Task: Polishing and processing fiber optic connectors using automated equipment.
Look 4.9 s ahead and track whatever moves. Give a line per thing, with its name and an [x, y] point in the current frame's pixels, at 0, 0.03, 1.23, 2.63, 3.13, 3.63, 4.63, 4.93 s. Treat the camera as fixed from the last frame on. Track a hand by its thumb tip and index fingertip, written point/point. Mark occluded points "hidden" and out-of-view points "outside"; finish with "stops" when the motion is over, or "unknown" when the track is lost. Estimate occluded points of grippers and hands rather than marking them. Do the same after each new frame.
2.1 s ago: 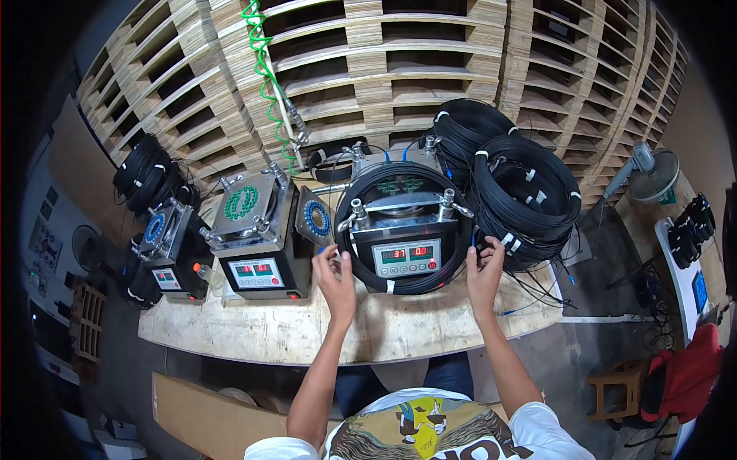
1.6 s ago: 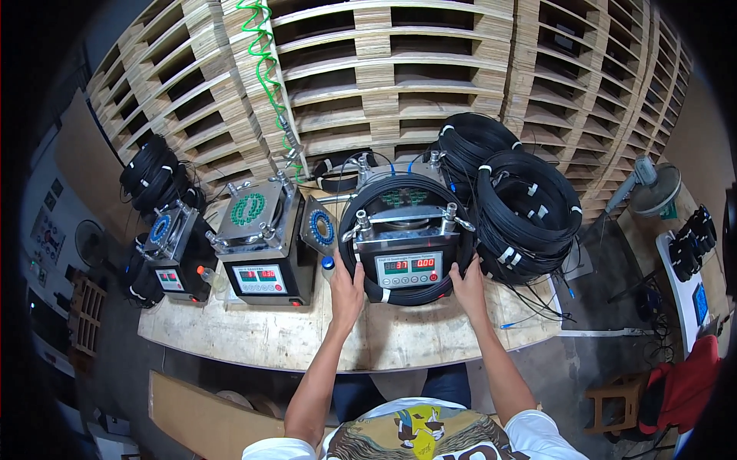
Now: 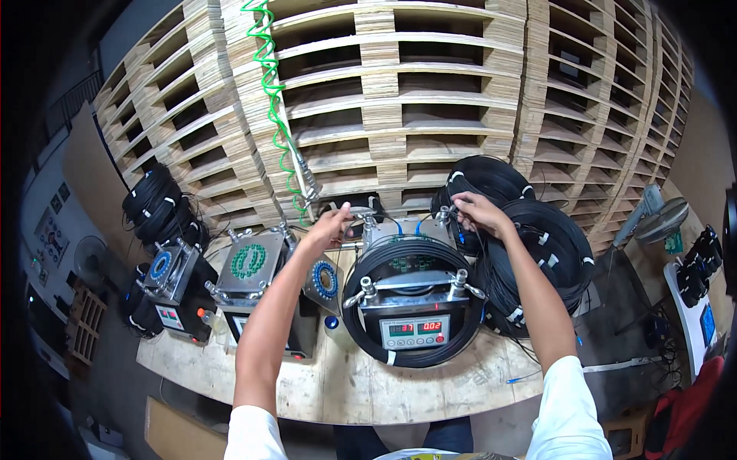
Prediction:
left hand: [342, 202]/[346, 217] [348, 202]/[353, 218] [371, 232]/[361, 225] [374, 229]/[371, 237] [369, 231]/[362, 242] [370, 233]/[362, 226] [360, 236]/[360, 222] [366, 233]/[363, 222]
right hand: [458, 201]/[455, 205] [454, 202]/[451, 206] [453, 233]/[460, 215] [453, 212]/[457, 216] [450, 215]/[456, 216] [449, 225]/[451, 222] [451, 234]/[447, 219] [453, 226]/[452, 219]

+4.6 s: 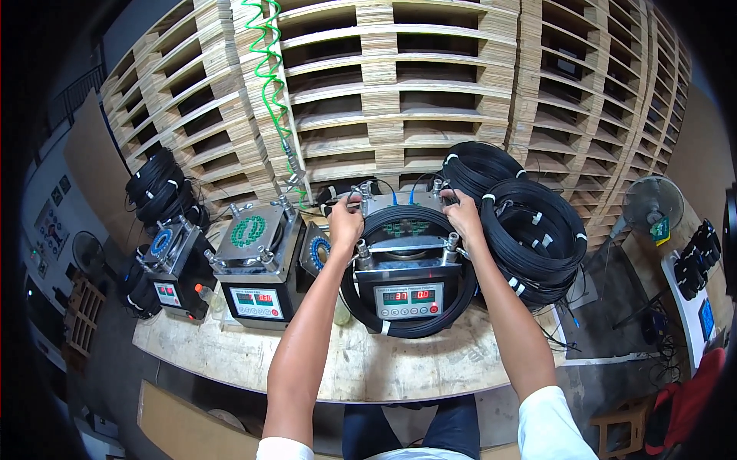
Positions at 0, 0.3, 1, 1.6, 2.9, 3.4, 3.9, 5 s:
left hand: [357, 212]/[358, 199] [363, 210]/[361, 199] [364, 205]/[358, 200] [340, 182]/[347, 193] stops
right hand: [445, 211]/[442, 198] [447, 204]/[447, 198] [453, 178]/[445, 196] [470, 176]/[452, 185] [461, 172]/[446, 188] [460, 177]/[444, 188] [459, 187]/[452, 188] [458, 177]/[444, 190]

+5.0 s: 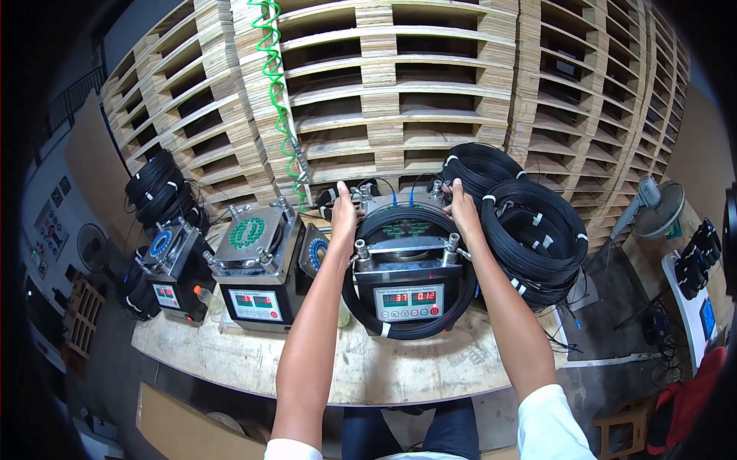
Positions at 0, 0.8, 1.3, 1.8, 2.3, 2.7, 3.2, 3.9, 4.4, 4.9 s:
left hand: [340, 182]/[354, 196] [342, 185]/[356, 198] [345, 197]/[356, 197] [342, 193]/[354, 197] [349, 181]/[356, 193] stops

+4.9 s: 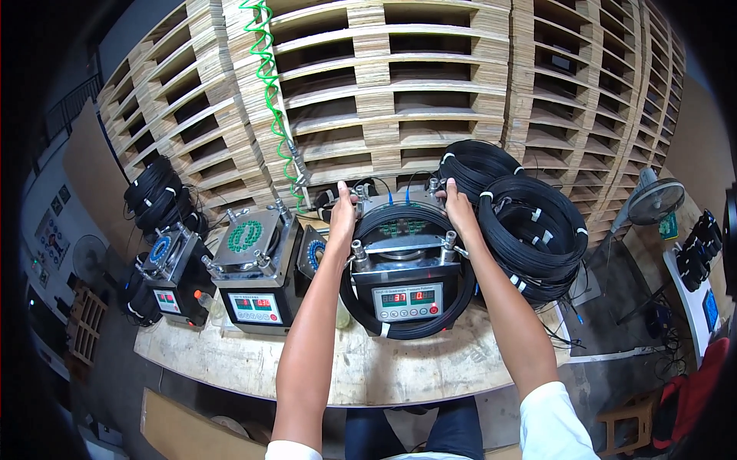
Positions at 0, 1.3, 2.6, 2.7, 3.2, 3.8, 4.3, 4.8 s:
left hand: [343, 181]/[359, 202] [346, 180]/[361, 198] [348, 178]/[353, 193] [350, 179]/[352, 196] [343, 180]/[349, 195] stops
right hand: [452, 178]/[438, 197] [457, 177]/[449, 189] [455, 176]/[448, 183] [455, 177]/[448, 188] [454, 177]/[445, 184] [456, 177]/[456, 174] [455, 179]/[445, 189] [455, 177]/[448, 190]

